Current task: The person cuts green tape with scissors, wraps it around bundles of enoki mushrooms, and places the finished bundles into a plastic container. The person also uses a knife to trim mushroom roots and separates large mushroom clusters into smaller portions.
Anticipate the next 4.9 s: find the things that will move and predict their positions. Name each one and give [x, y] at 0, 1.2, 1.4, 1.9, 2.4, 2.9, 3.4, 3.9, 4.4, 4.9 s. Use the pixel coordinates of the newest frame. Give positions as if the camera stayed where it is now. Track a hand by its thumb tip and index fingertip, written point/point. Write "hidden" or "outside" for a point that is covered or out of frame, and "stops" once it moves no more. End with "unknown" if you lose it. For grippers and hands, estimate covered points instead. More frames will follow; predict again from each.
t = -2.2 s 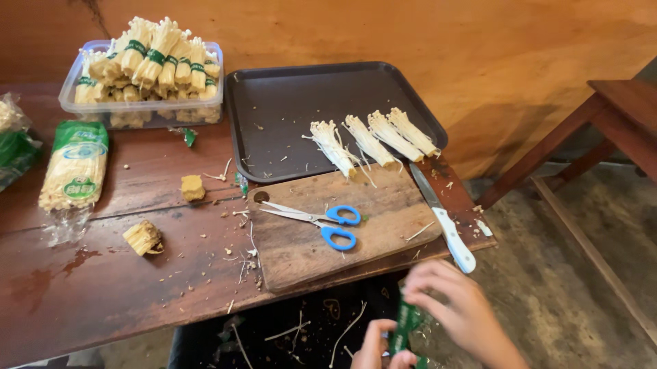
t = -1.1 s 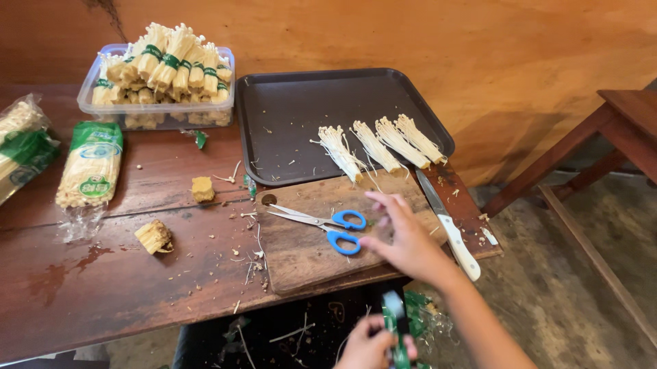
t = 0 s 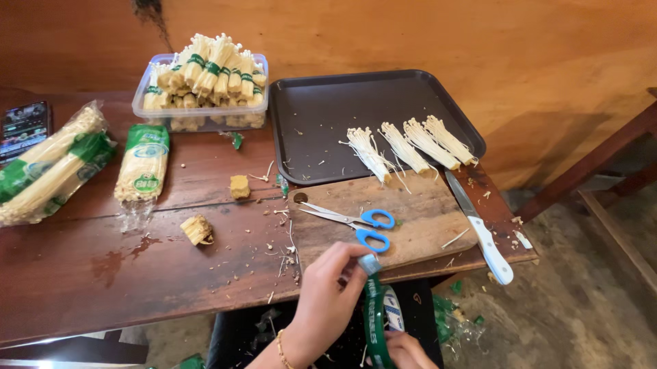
green tape roll: [384, 326] [361, 274] [355, 277] [319, 239] [340, 230] [348, 228] [354, 233] [364, 227] [370, 222] [385, 216]
blue-handled scissors: [354, 223] [354, 223] [354, 223] [362, 228] [481, 229] [430, 229] [445, 214] stops
left hand: [372, 266]/[371, 255] [353, 197]/[368, 181] [353, 178]/[363, 169] [346, 136]/[354, 143] [391, 143]/[396, 146] [409, 139]/[413, 145] [416, 134]/[421, 142] [422, 135]/[426, 144] [436, 143]/[436, 148] [431, 147]/[422, 149]
right hand: [371, 362]/[376, 342] [355, 305]/[360, 297] [358, 289]/[351, 282] [378, 245]/[376, 227] [465, 257]/[461, 218] [427, 265]/[431, 223] [453, 245]/[447, 209] [448, 244]/[442, 207] [444, 243]/[441, 205] [443, 237]/[444, 204]

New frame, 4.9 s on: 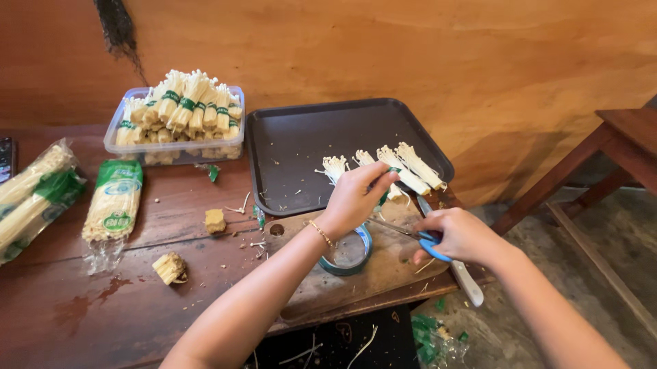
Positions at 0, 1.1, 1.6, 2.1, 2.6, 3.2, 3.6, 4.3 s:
blue-handled scissors: [414, 236] [397, 227] stops
strip of green tape: [386, 190] [418, 267] [447, 304] [418, 279] [432, 280] [382, 216] [367, 223] [351, 236]
left hand: [397, 176]/[389, 177] [412, 271]/[421, 255] [443, 295]/[453, 284] [410, 262]/[420, 254] [431, 263]/[440, 255] [362, 193]/[374, 191] [348, 204]/[354, 198] [330, 201]/[344, 205]
right hand: [415, 261]/[415, 228] [426, 276]/[416, 269] [456, 310]/[450, 287] [432, 310]/[439, 279] [444, 304]/[447, 284] [438, 266]/[421, 238] [398, 240]/[394, 228] [378, 262]/[392, 244]

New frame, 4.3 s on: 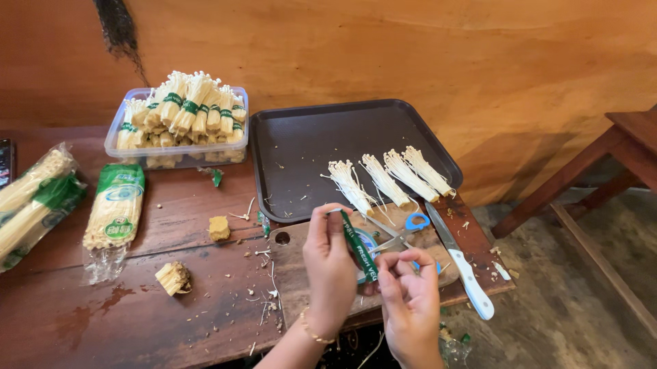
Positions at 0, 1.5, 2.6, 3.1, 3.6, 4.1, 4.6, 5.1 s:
strip of green tape: [358, 247] [508, 316] [567, 350] [456, 322] [449, 322] [479, 329] [456, 311] [360, 175]
enoki mushroom bundle: [385, 180] [379, 171] [346, 153] [275, 157] [297, 149] [358, 161] [355, 165] [346, 161]
left hand: [338, 211]/[352, 215] [417, 189]/[383, 160] [339, 165]/[331, 154] [279, 175]/[260, 170] [303, 160]/[293, 171] [369, 187]/[352, 180] [361, 194]/[339, 177] [351, 192]/[337, 185]
right hand: [386, 275]/[401, 255] [523, 319]/[516, 323] [588, 353]/[571, 353] [470, 322]/[462, 326] [462, 321]/[453, 328] [496, 334]/[484, 335] [470, 305]/[461, 313] [361, 176]/[357, 174]

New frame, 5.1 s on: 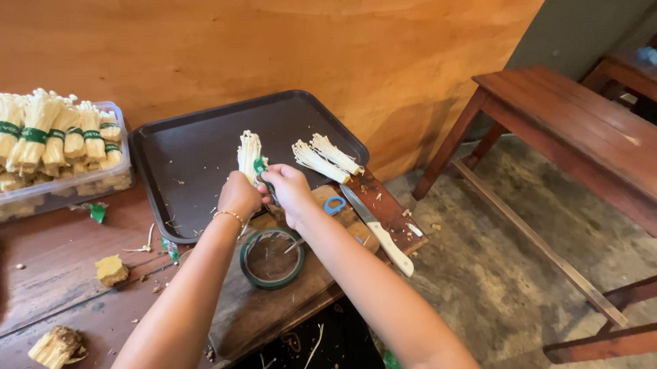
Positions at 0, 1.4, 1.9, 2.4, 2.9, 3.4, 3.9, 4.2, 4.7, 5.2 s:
strip of green tape: [263, 172] [294, 180] [288, 260] [301, 217] [292, 300] [352, 274] [335, 274] [329, 297] stops
enoki mushroom bundle: [248, 160] [165, 152] [213, 223] [244, 271] [257, 258] [280, 268] [270, 245] [314, 241] [374, 268] [386, 295]
left hand: [261, 191]/[245, 186] [214, 176]/[219, 176] [260, 252]/[246, 233] [263, 265]/[269, 258] [282, 255]/[301, 249] [287, 254]/[301, 257] [285, 276]/[290, 260] [310, 302]/[316, 252] [336, 320]/[348, 258] [328, 304]/[337, 291]
right hand: [264, 172]/[261, 172] [292, 168]/[294, 168] [266, 261]/[281, 249] [282, 226]/[295, 214] [296, 319]/[297, 283] [320, 303]/[346, 260] [344, 280]/[337, 267] [328, 295]/[331, 290] [349, 299]/[355, 269] [341, 318]/[331, 276]

